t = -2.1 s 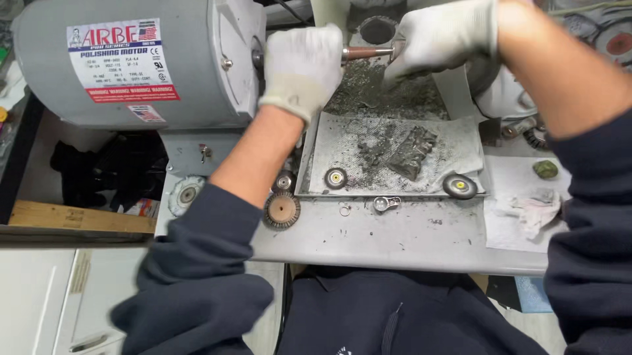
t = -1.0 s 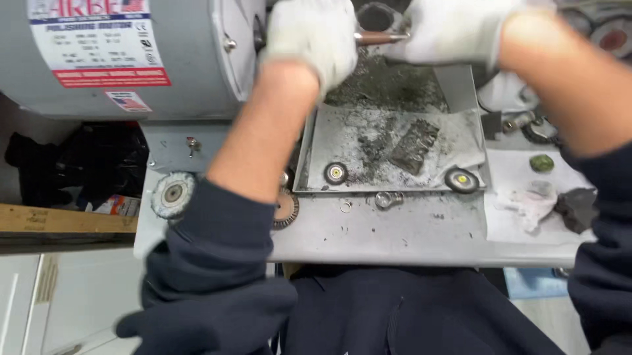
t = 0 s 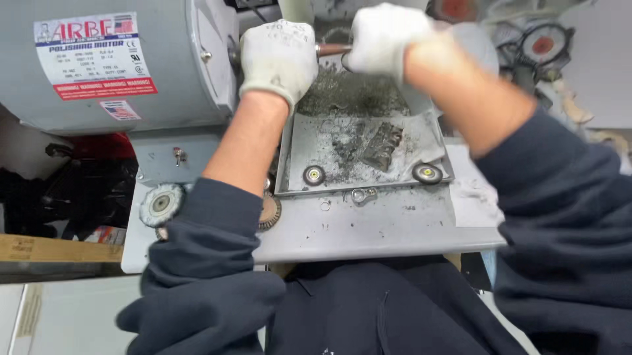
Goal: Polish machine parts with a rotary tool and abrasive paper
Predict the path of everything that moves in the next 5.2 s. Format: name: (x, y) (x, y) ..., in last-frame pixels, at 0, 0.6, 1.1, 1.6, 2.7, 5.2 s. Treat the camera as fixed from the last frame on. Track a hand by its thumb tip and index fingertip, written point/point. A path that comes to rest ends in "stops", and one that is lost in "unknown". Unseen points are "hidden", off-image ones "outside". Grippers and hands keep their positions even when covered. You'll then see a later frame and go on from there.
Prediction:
cylindrical abrasive mandrel: hidden (400, 40) hidden hidden (409, 29) (409, 29)
left hand: (305, 42)/(302, 44) (299, 41)/(301, 46) (316, 42)/(316, 41) (313, 62)/(298, 37) (191, 161)/(184, 151) (152, 209)/(146, 205)

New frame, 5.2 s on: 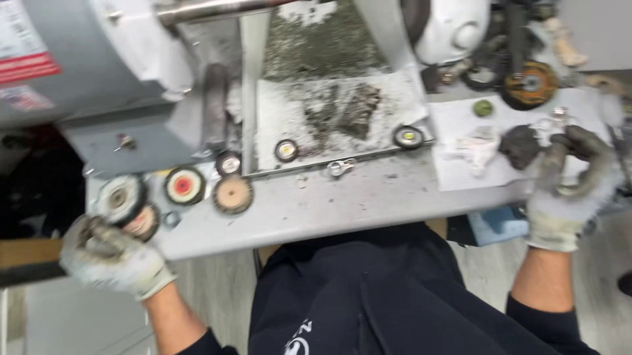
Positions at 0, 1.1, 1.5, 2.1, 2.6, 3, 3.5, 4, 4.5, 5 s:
small piece of abrasive paper: hidden (376, 49) (373, 22) (371, 12) (385, 6) (382, 8) (391, 2) (375, 4) (367, 4) (370, 3)
left hand: (92, 227)/(87, 221) (367, 58)/(358, 40) (374, 23)/(362, 15) (357, 22)/(352, 8) (376, 17)/(372, 7) (377, 24)/(370, 13) (383, 14)/(378, 2) (370, 18)/(361, 5) (363, 17)/(355, 7) (364, 17)/(356, 8)
right hand: (563, 144)/(573, 134) (378, 61)/(378, 68) (383, 32)/(388, 30) (385, 11)/(384, 1) (401, 12)/(400, 2) (395, 17)/(383, 4) (402, 10)/(389, 1) (392, 2)/(374, 2) (385, 5)/(367, 1) (386, 6)/(368, 2)

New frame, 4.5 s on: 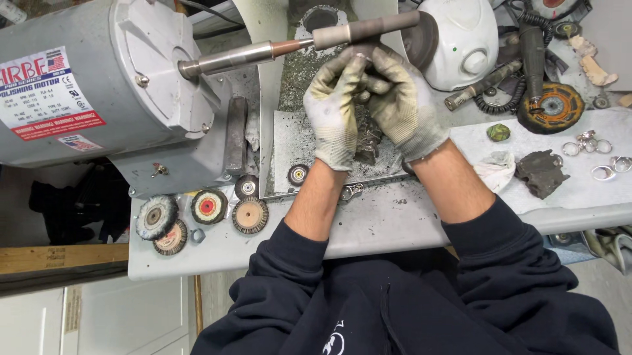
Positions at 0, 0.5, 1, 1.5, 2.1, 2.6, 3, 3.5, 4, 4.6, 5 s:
small piece of abrasive paper: (362, 49) (365, 48) (385, 45) (386, 45) (395, 43) (390, 44) (374, 47) (369, 45) stops
left hand: (359, 60)/(354, 51) (361, 60)/(355, 51) (381, 56)/(375, 46) (379, 58)/(373, 47) (390, 53)/(385, 45) (383, 57)/(377, 47) (365, 58)/(360, 49) (363, 53)/(357, 40) (360, 55)/(349, 40) (354, 59)/(349, 46) (360, 54)/(348, 38)
right hand: (378, 51)/(362, 48) (380, 50)/(363, 48) (396, 49)/(382, 41) (399, 48)/(388, 44) (411, 45)/(397, 41) (403, 48)/(392, 47) (387, 48)/(389, 49) (381, 39)/(382, 44) (378, 41)/(378, 38) (387, 39)/(390, 55) (374, 40)/(376, 53)

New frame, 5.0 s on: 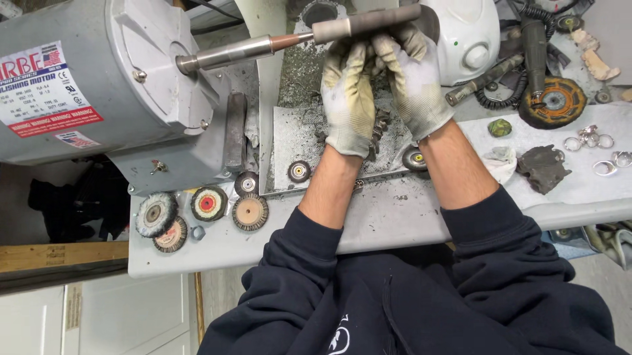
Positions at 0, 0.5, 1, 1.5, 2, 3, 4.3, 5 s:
small piece of abrasive paper: (366, 36) (376, 34) (392, 29) (413, 18) (372, 35) (374, 50) (370, 50) (374, 26)
left hand: (361, 45)/(349, 29) (371, 46)/(362, 30) (387, 39)/(377, 29) (402, 36)/(394, 24) (367, 46)/(359, 37) (369, 79)/(363, 81) (357, 74)/(349, 57) (366, 45)/(363, 51)
right hand: (376, 30)/(378, 44) (384, 29)/(387, 37) (398, 24)/(389, 15) (422, 21)/(415, 10) (381, 33)/(385, 42) (393, 63)/(391, 60) (377, 58)/(392, 49) (386, 33)/(400, 41)

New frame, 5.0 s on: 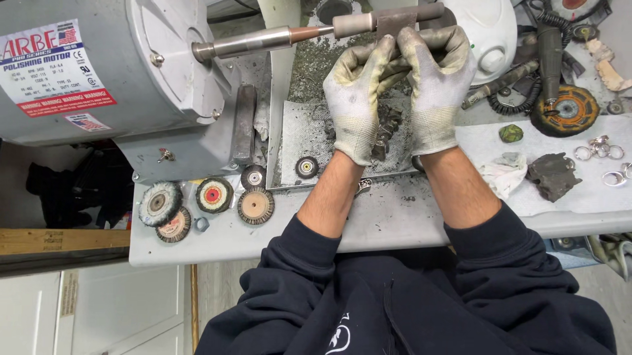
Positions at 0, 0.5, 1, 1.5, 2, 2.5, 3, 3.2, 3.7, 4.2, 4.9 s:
small piece of abrasive paper: (396, 23) (391, 23) (392, 20) (408, 18) (424, 15) (380, 29) (392, 48) (382, 53) (390, 36) (412, 26) (283, 138)
left hand: (386, 42)/(381, 48) (381, 42)/(373, 53) (383, 39)/(376, 50) (397, 37)/(395, 44) (410, 31)/(408, 38) (371, 51)/(368, 58) (389, 85)/(386, 66) (377, 72)/(359, 55) (385, 47)/(374, 30) (409, 39)/(407, 25) (284, 149)/(278, 134)
right hand: (407, 30)/(422, 39) (403, 32)/(417, 45) (404, 29)/(416, 40) (420, 28)/(436, 37) (437, 22)/(449, 33) (392, 39)/(407, 49) (395, 58)/(403, 81) (384, 62)/(384, 58) (395, 40)/(392, 39) (420, 36)/(417, 33) (348, 137)/(343, 110)

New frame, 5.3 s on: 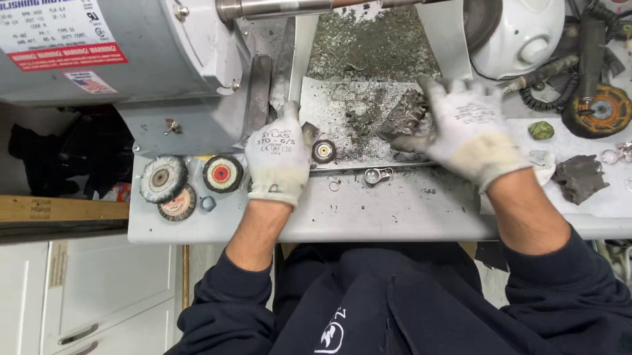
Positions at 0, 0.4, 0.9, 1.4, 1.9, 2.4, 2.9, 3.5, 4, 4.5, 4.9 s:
grooved gray polishing compound block: (405, 117) (410, 83) (420, 47) (418, 44) (453, 41) (433, 43) (438, 42) (417, 57) (418, 116) (424, 114) (424, 114)
left hand: (310, 129)/(300, 113) (399, 106)/(388, 65) (421, 78)/(413, 23) (411, 87)/(408, 25) (455, 73)/(451, 17) (428, 81)/(425, 21) (434, 79)/(431, 22) (410, 104)/(401, 46) (257, 135)/(261, 121) (334, 197)/(319, 181) (337, 197)/(328, 188)
right hand: (392, 145)/(420, 84) (397, 124)/(434, 57) (405, 89)/(448, 12) (404, 89)/(444, 12) (436, 78)/(486, 5) (425, 93)/(461, 9) (431, 96)/(465, 12) (412, 109)/(443, 22) (420, 144)/(414, 81) (400, 162)/(395, 122) (390, 193)/(385, 172)

